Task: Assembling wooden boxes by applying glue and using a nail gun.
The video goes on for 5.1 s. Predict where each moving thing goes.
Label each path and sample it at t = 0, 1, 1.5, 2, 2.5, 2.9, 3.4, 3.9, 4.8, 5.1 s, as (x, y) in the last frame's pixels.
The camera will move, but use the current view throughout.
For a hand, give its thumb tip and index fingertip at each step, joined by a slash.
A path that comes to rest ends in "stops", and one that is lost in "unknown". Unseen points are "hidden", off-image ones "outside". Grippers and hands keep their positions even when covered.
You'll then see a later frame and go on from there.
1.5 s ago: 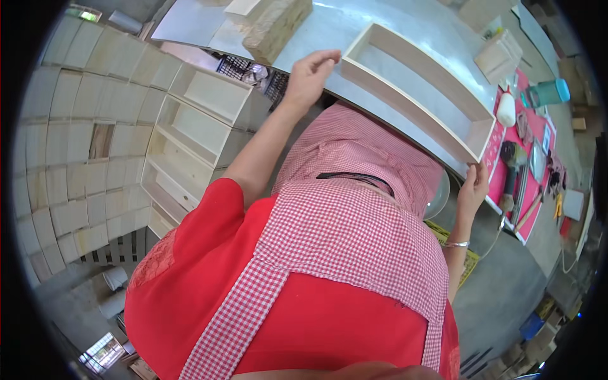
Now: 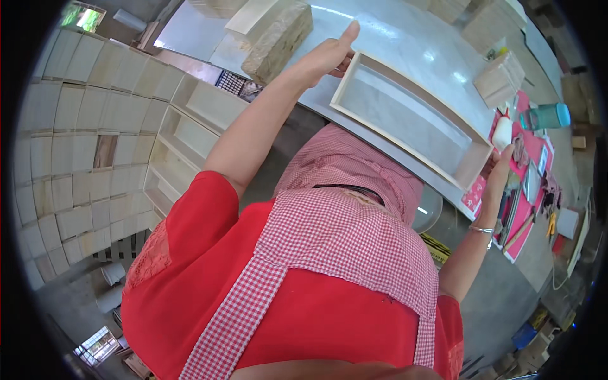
rectangular wooden box frame: (414, 119) (409, 102) stops
white glue bottle with red nozzle: (503, 131) (503, 125) (490, 122) (392, 96) (400, 78) (409, 56) (438, 75) (478, 118) (509, 168) (506, 182)
left hand: (355, 27)/(358, 65) (320, 69)/(319, 76) (410, 153)/(419, 132) (399, 154)/(411, 139) (403, 150)/(416, 137) (403, 149)/(419, 129) (400, 147)/(418, 129) (395, 149)/(416, 127) unknown
right hand: (508, 145)/(479, 149) (493, 125)/(510, 136) (495, 131)/(507, 129) (393, 102)/(414, 82) (397, 83)/(421, 68) (404, 58)/(429, 49) (435, 74)/(459, 69) (475, 117)/(495, 115) (510, 166)/(523, 171) (507, 181)/(520, 183)

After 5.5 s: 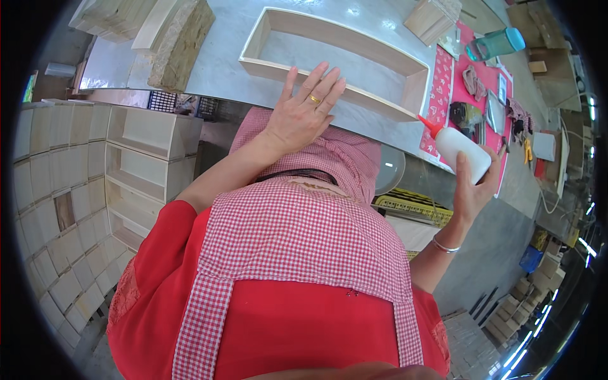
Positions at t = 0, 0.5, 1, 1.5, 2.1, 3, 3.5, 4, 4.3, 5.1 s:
white glue bottle with red nozzle: (461, 153) (327, 70) (384, 99) (430, 129) (465, 155) (458, 72) stops
thin plywood panel: hidden hidden hidden hidden hidden hidden (406, 235) (413, 236) (499, 239) (336, 49)
left hand: (329, 119)/(344, 81) (332, 133)/(343, 106) (333, 137)/(343, 112) (334, 147)/(348, 120) (334, 148)/(346, 122) (273, 109)/(280, 102) (274, 112)/(280, 101) (286, 116)/(292, 103) (262, 108)/(264, 97) (239, 79)/(228, 64)
right hand: (464, 151)/(480, 147) (328, 71)/(353, 52) unknown

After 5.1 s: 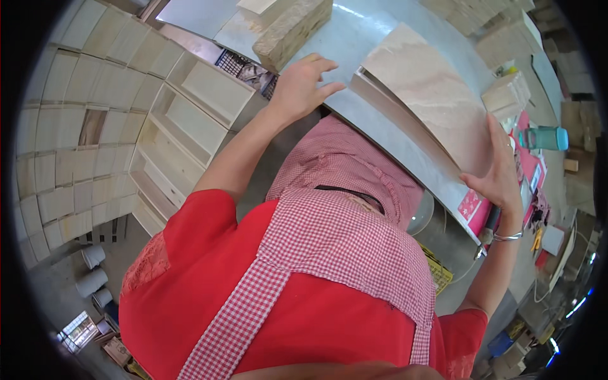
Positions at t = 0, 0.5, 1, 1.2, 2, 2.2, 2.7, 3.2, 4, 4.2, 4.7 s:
rectangular wooden box frame: (409, 123) (403, 125) (405, 127) (405, 128) (417, 135) (420, 136) (435, 147) (416, 134) (420, 143) stops
thin plywood panel: (432, 100) (421, 100) (431, 105) (431, 107) (442, 114) (443, 116) (445, 119) (429, 105) (421, 102) stops
yellow pneumatic nail gun: (491, 226) (491, 226) (491, 226) (491, 226) (491, 226) (491, 226) (498, 202) (508, 213) (499, 224) stops
left hand: (340, 85)/(333, 66) (353, 79)/(350, 67) (351, 74)/(345, 66) (349, 73)/(344, 66) (349, 72)/(343, 64) (348, 72)/(342, 64) (421, 123)/(435, 93) (452, 169)/(467, 136) (454, 163)/(472, 137) stops
right hand: (471, 174)/(490, 113) (462, 164)/(475, 109) (450, 160)/(466, 109) (448, 159)/(465, 110) (465, 188)/(469, 187) (464, 186)/(468, 187) (491, 213)/(508, 213) (499, 218)/(508, 217) (488, 231)/(494, 229) (483, 231)/(490, 228) (479, 231)/(486, 231)

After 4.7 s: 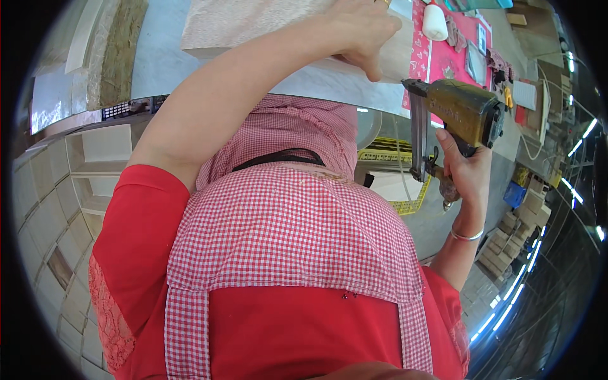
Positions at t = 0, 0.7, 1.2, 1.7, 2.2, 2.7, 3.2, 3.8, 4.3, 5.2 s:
rectangular wooden box frame: (313, 63) (317, 71) (307, 75) (314, 73) (310, 71) (249, 50) (253, 47) (254, 14) (291, 31) (299, 46)
thin plywood panel: (290, 19) (330, 32) (319, 38) (321, 39) (315, 35) (296, 27) (300, 18) outside (327, 13) (339, 27)
yellow pneumatic nail gun: (456, 119) (433, 102) (433, 101) (434, 101) (433, 100) (327, 75) (313, 71) (437, 93) (420, 102) (419, 90)
left hand: (372, 68)/(380, 26) (268, 63)/(262, 8) (263, 65)/(264, 13) (258, 63)/(260, 15) (253, 61)/(263, 8) (252, 66)/(255, 18) (250, 55)/(247, 17) (252, 38)/(246, 16) outside outside
right hand: (438, 131)/(446, 124) (421, 116)/(431, 110) (423, 115)/(431, 106) (422, 121)/(430, 115) (422, 119)/(433, 109) (341, 114)/(357, 79) (334, 109)/(350, 77) (424, 115)/(440, 95) (412, 124)/(428, 101) (409, 114)/(419, 102)

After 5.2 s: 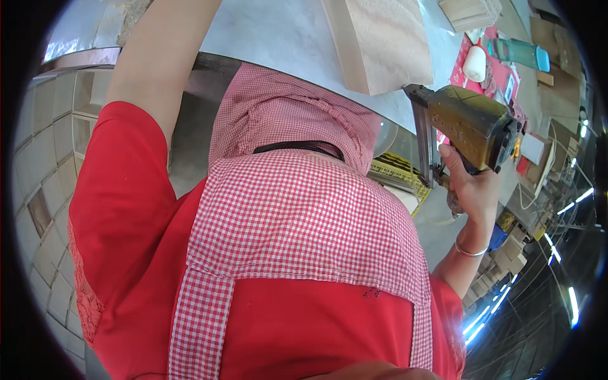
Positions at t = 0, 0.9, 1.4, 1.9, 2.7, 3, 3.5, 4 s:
rectangular wooden box frame: (346, 46) (342, 65) stops
thin plywood panel: (389, 40) (352, 31) (358, 33) stops
yellow pneumatic nail gun: (464, 128) (484, 140) (478, 166) (463, 178) (463, 141) (456, 135) (461, 136) (462, 134)
left hand: outside (266, 22)/(239, 15) (418, 161)/(427, 149) (426, 193)/(433, 181) (407, 178)/(395, 161) (403, 171)/(399, 168) (398, 171)/(393, 171) (397, 172)/(395, 170)
right hand: (444, 144)/(453, 136) (469, 149)/(474, 149) (462, 166)/(464, 165) (453, 175)/(451, 175) (468, 138)/(455, 144) (470, 140)/(466, 157) (485, 112)/(487, 114) (496, 126)/(495, 125)

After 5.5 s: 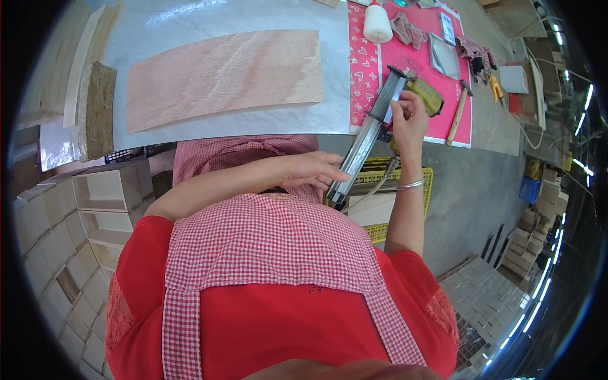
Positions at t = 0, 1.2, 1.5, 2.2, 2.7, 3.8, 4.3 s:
rectangular wooden box frame: (228, 110) (228, 110) (228, 110) (228, 110) (247, 108) (251, 99) (245, 96)
yellow pneumatic nail gun: (404, 106) (401, 107) (409, 108) (433, 111) (407, 84) (391, 76) (384, 78)
left hand: (346, 176)/(346, 168) (338, 200)/(345, 157) (332, 201)/(339, 172) (296, 117)/(290, 77) (137, 86)/(128, 82) (148, 89)/(141, 83) (292, 98)/(296, 52)
right hand: (393, 102)/(395, 94) (390, 91)/(403, 81) (410, 114)/(411, 121) (416, 133)/(422, 136) (395, 105)/(404, 96) (388, 104)/(405, 84) (377, 104)/(387, 92)

